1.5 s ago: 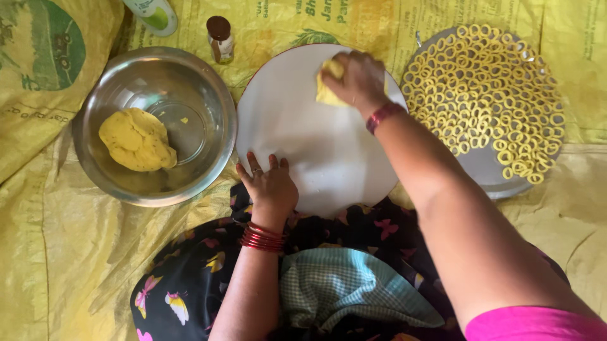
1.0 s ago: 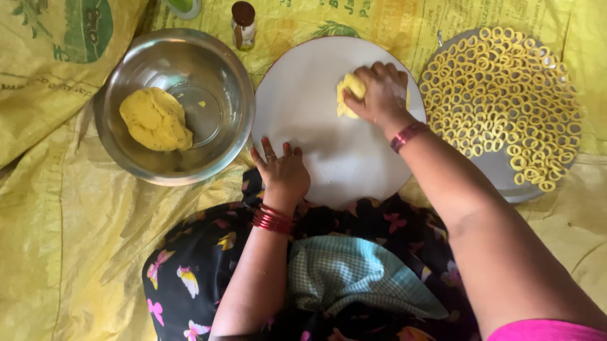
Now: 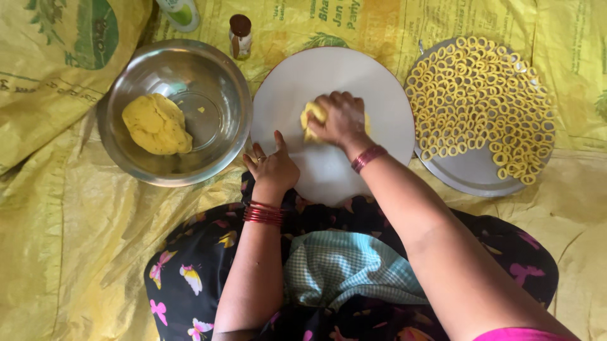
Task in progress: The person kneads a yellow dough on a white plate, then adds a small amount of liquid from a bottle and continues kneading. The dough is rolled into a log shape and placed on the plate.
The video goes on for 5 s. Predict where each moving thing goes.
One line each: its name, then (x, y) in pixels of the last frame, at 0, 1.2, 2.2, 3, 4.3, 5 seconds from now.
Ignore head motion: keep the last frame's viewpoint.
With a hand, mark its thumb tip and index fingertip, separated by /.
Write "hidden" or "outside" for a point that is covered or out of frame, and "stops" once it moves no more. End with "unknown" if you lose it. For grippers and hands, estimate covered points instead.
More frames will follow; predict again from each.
smaller piece of yellow dough: (330, 121) (345, 143) (330, 86) (329, 128) (322, 97) (330, 143)
right hand: (309, 115)/(318, 105) (309, 166)/(310, 126) (287, 85)/(304, 82) (330, 93)/(334, 85) (333, 79)/(335, 88) (347, 127)/(351, 100)

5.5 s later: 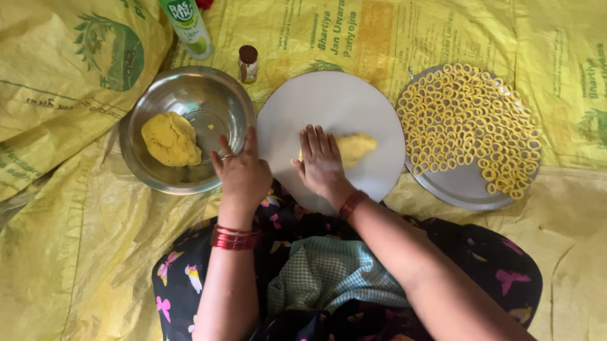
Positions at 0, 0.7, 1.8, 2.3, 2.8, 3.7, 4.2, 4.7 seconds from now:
smaller piece of yellow dough: (340, 149) (336, 130) (343, 156) (339, 132) (337, 113) (327, 144) (330, 151) (336, 123)
left hand: (257, 162)/(246, 126) (254, 160)/(248, 137) (248, 160)/(248, 139) (281, 165)/(288, 157) (277, 166)/(283, 156) (274, 164)/(281, 148) stops
right hand: (295, 161)/(305, 130) (290, 137)/(302, 137) (328, 164)/(331, 137) (320, 118)/(332, 101) (317, 97)/(334, 75) (356, 123)/(359, 115) (334, 151)/(351, 133) (343, 89)/(366, 74)

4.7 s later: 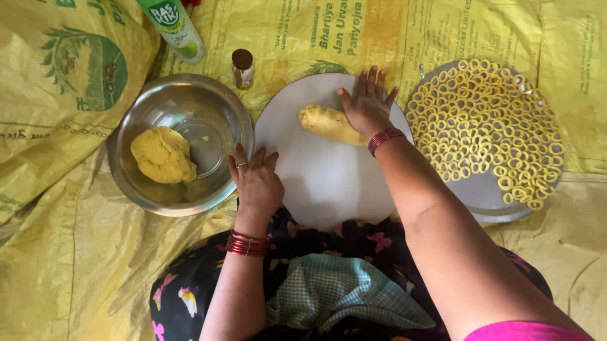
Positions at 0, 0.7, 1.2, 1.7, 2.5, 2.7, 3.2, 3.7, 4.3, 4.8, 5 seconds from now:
smaller piece of yellow dough: (336, 126) (341, 167) (344, 168) (342, 127) (351, 163) (351, 169) (347, 149) (347, 153) (342, 166) (338, 143) (339, 132)
left hand: (268, 174)/(275, 154) (262, 171)/(268, 152) (260, 171)/(265, 151) (260, 169)/(265, 151) (259, 170)/(262, 150) (259, 169)/(262, 148) (259, 169)/(262, 148) (259, 169)/(263, 148) (259, 169)/(264, 150) stops
right hand: (342, 90)/(367, 71) (331, 189)/(338, 152) (303, 187)/(313, 151) (297, 122)/(313, 117) (309, 176)/(316, 151) (288, 186)/(293, 149) (284, 157)/(297, 150) (281, 177)/(284, 142) (318, 174)/(330, 144) (305, 130)/(318, 103) (308, 107)/(321, 82)

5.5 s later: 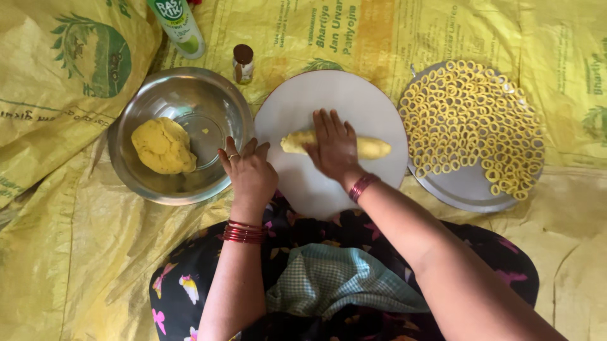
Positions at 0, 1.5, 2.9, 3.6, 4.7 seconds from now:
smaller piece of yellow dough: (336, 145) (329, 136) (333, 124) (335, 146) (341, 137)
right hand: (307, 146)/(317, 113) (339, 131)/(342, 123) (299, 104)/(315, 79) (308, 164)/(313, 128) (276, 142)/(285, 137)

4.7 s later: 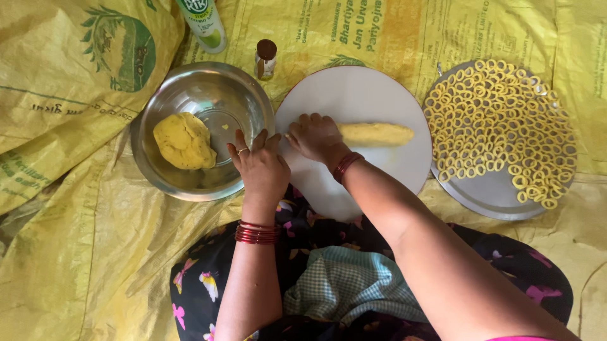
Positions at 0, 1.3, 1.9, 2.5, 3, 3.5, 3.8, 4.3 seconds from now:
smaller piece of yellow dough: (357, 134) (350, 156) stops
left hand: (274, 156)/(277, 135) (292, 167)/(293, 150) stops
right hand: (289, 138)/(299, 133) (421, 141)/(389, 149) (472, 136)/(434, 172) (427, 134)/(401, 149) (399, 156)/(393, 161) (392, 152)/(385, 149) (387, 155)/(381, 149) (403, 138)/(397, 141)

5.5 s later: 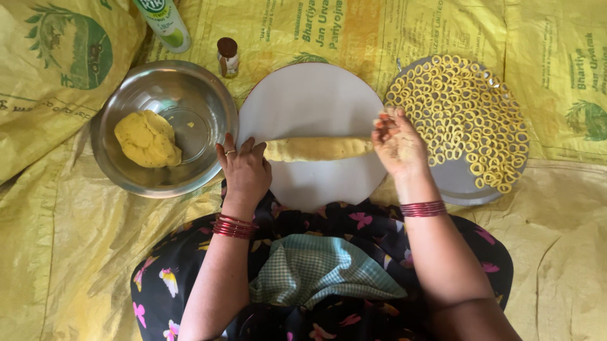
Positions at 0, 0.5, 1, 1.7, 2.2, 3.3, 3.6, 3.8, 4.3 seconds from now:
smaller piece of yellow dough: (317, 149) (311, 150) (324, 140) (323, 115) (324, 150) (317, 176) (331, 161) (362, 139) (308, 155)
left hand: (262, 161)/(262, 145) (259, 158)/(259, 143) (258, 156)/(258, 139) (259, 155)/(258, 139) (258, 156)/(256, 140) (256, 159)/(254, 141) stops
right hand: (400, 108)/(395, 114) (350, 147)/(346, 136) (308, 153)/(322, 123) (305, 94)/(316, 69) (314, 171)/(316, 142) (335, 168)/(339, 161) (344, 132)/(354, 148) (353, 111)/(375, 125) (302, 136)/(299, 131)

